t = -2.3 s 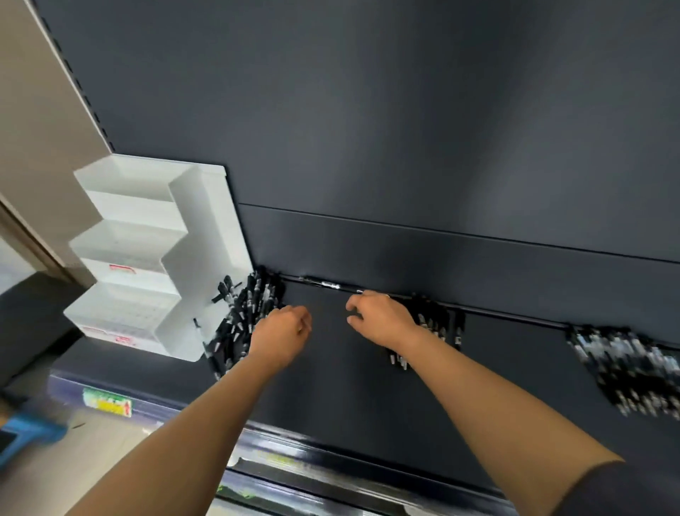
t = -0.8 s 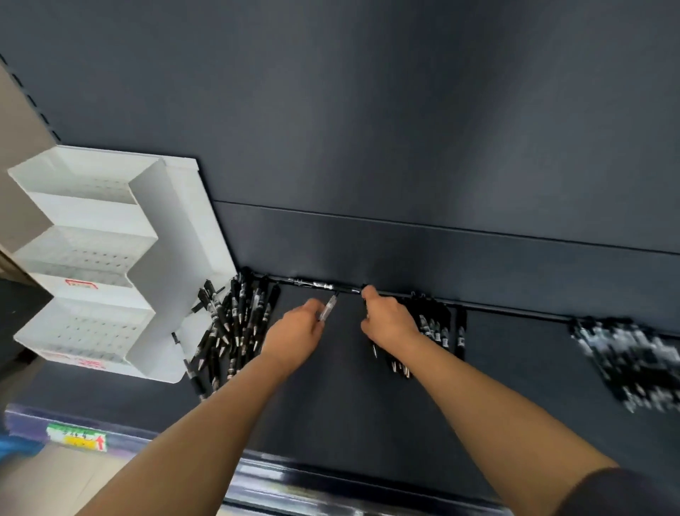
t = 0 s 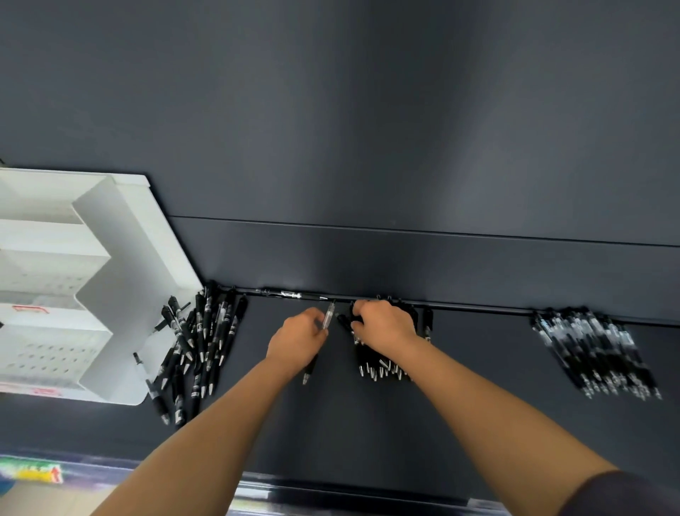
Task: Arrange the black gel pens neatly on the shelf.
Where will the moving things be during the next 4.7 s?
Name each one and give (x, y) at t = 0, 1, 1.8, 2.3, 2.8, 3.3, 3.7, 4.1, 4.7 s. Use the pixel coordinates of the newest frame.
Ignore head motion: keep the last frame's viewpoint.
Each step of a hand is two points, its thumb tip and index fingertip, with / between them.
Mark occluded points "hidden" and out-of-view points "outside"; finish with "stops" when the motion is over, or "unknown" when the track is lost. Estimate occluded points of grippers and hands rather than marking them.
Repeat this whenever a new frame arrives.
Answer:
clear-barrel gel pen: (319, 342) (263, 330) (273, 333) (285, 329) (245, 323) (219, 312) (268, 312) (357, 316) (438, 332)
slim black gel pen: (287, 294) (287, 294) (287, 294) (287, 294) (287, 294) (272, 300) (317, 298) (404, 306) (464, 345)
black pen with silver band: hidden (298, 395) (331, 348) (353, 342) hidden hidden hidden hidden hidden
left hand: (324, 326)/(323, 321) (267, 317)/(268, 314) (279, 324)/(279, 322) (292, 319)/(293, 317) (252, 312)/(252, 309) (224, 307)/(226, 298) (273, 304)/(277, 297) (358, 315)/(365, 294) (441, 325)/(441, 299)
right hand: (356, 317)/(358, 312) (262, 354)/(281, 342) (324, 317)/(331, 305) (351, 320)/(347, 295) (296, 307)/(292, 290) (286, 303)/(286, 295) (311, 296)/(320, 292) (404, 307)/(406, 304) (463, 336)/(462, 332)

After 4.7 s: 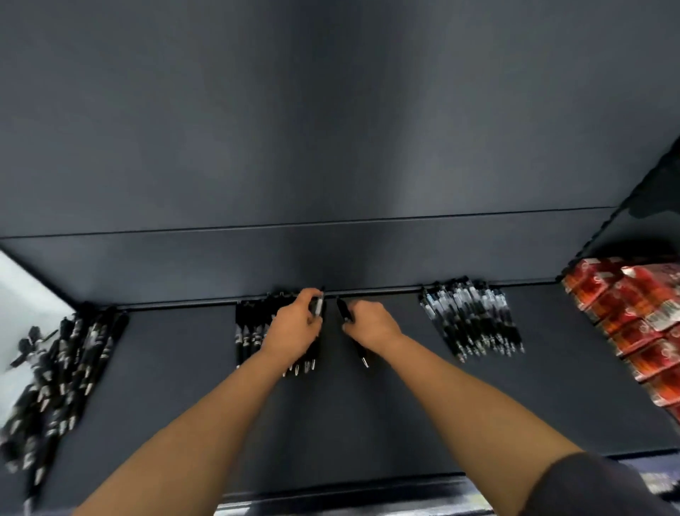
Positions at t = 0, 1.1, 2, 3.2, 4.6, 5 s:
clear-barrel gel pen: (317, 323) (457, 313) hidden hidden hidden hidden
slim black gel pen: (353, 331) (500, 306) hidden hidden hidden hidden
small bunch of black pens: hidden hidden hidden hidden (99, 351) (117, 367)
left hand: (318, 317)/(319, 290) (448, 307)/(452, 301) (359, 308)/(354, 296) (14, 383)/(28, 373) (95, 349)/(109, 335) (128, 354)/(133, 333)
right hand: (347, 324)/(349, 319) (488, 299)/(480, 294) (398, 298)/(394, 288) (92, 362)/(97, 357) (160, 323)/(158, 310) (172, 346)/(177, 319)

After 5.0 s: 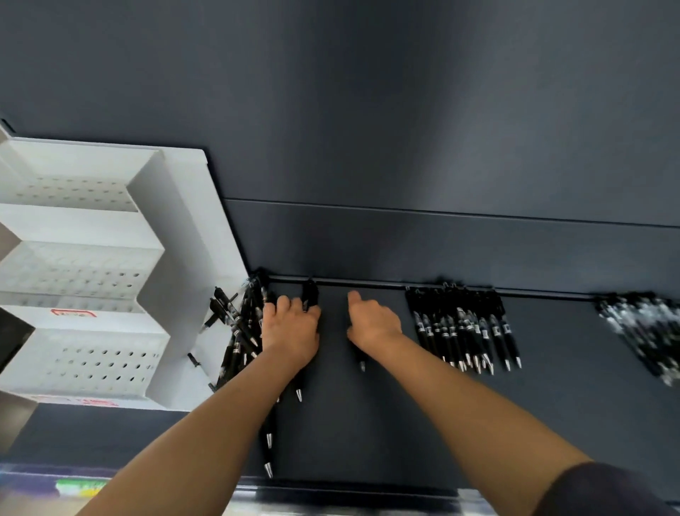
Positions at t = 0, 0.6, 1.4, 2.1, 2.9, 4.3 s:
clear-barrel gel pen: (358, 335) (384, 336) (478, 323) (502, 315) (654, 336) hidden
small bunch of black pens: (305, 338) (344, 323) (431, 336) (449, 338) hidden hidden
left hand: (318, 327)/(315, 306) (337, 334)/(334, 318) (437, 337)/(425, 314) (456, 321)/(442, 297) (601, 307)/(595, 295) (366, 354)/(355, 339)
right hand: (357, 325)/(355, 298) (381, 332)/(384, 321) (476, 329)/(477, 320) (505, 322)/(496, 308) (678, 331)/(662, 324) (396, 333)/(394, 317)

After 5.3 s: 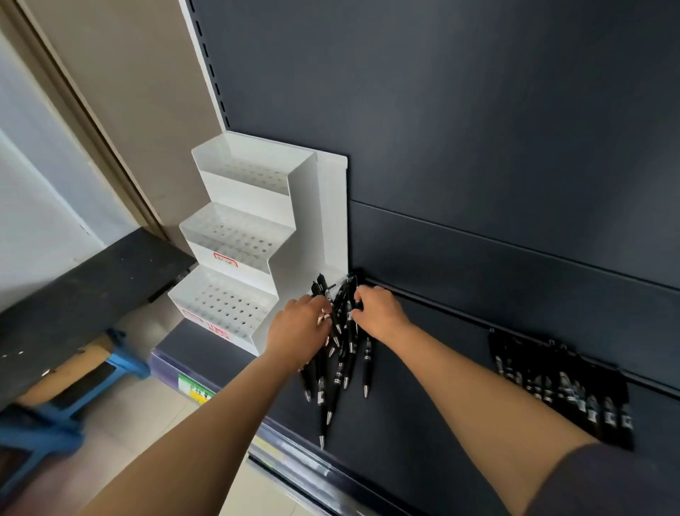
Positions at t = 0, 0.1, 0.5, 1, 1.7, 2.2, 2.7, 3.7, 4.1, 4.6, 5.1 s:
black pen with silver band: hidden hidden (347, 296) (400, 334) (417, 360) (551, 367) (605, 410) hidden hidden hidden hidden
pair of black pens: hidden hidden hidden (363, 352) (380, 350) (467, 368) (526, 390) hidden hidden hidden hidden
pile of black pens with silver bands: (561, 387) (561, 387) (561, 387) (561, 387) (561, 387) (561, 387) (561, 396) (567, 401) (564, 397) (564, 398) (558, 392)
left hand: (327, 314)/(328, 306) (323, 309)/(326, 301) (323, 303)/(328, 294) (362, 335)/(365, 322) (376, 356)/(387, 310) (482, 373)/(487, 317) (546, 381)/(534, 325) (546, 388)/(536, 346) (540, 392)/(530, 346) (536, 388)/(526, 354) (422, 338)/(422, 323)
right hand: (355, 309)/(358, 302) (349, 307)/(354, 292) (344, 299)/(360, 274) (389, 328)/(409, 321) (409, 361)/(428, 350) (539, 374)/(561, 373) (598, 395)/(613, 404) (636, 416)/(643, 393) (627, 422)/(617, 397) (620, 403)/(619, 378) (448, 332)/(443, 317)

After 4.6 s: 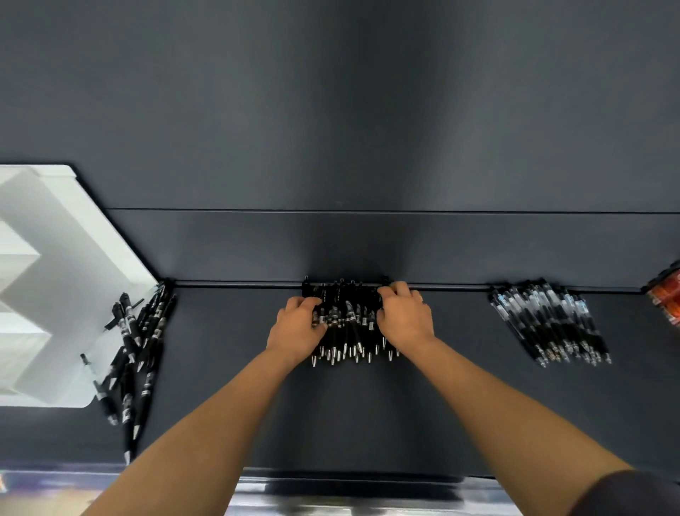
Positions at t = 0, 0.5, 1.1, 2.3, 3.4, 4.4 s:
black pen with silver band: hidden hidden (122, 329) (144, 307) (304, 317) hidden
black pen with silver band: hidden hidden (149, 331) (191, 311) (354, 308) hidden
left hand: (324, 321)/(316, 297) (216, 318)/(220, 305) (124, 327)/(134, 312) (139, 309)/(147, 297) (298, 317)/(307, 302) (247, 322)/(254, 308)
right hand: (382, 307)/(382, 289) (239, 304)/(238, 292) (153, 333)/(153, 325) (190, 313)/(192, 295) (363, 306)/(363, 306) (267, 299)/(271, 289)

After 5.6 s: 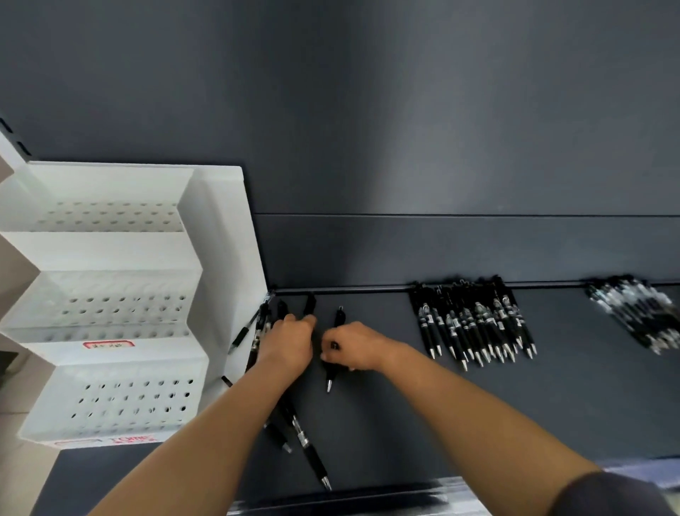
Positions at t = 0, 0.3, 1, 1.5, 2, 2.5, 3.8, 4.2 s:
black pen with silver band: (335, 348) (349, 346) (451, 324) hidden hidden hidden hidden hidden
black pen with silver band: (305, 329) (330, 329) (401, 320) (419, 321) hidden hidden hidden hidden
black pen with silver band: hidden hidden hidden hidden hidden (271, 338) (370, 335) (390, 329)
black pen with silver band: hidden hidden hidden hidden hidden (289, 340) (414, 320) (435, 318)
left hand: (306, 337)/(308, 324) (322, 336)/(329, 331) (398, 324)/(402, 321) (420, 322)/(412, 311) (393, 324)/(389, 317) (264, 337)/(264, 332) (372, 317)/(362, 321) (392, 311)/(380, 307)
right hand: (321, 356)/(326, 356) (352, 356)/(344, 348) (441, 306)/(447, 297) (464, 300)/(466, 289) (416, 300)/(415, 296) (298, 338)/(284, 330) (416, 323)/(411, 301) (431, 314)/(431, 302)

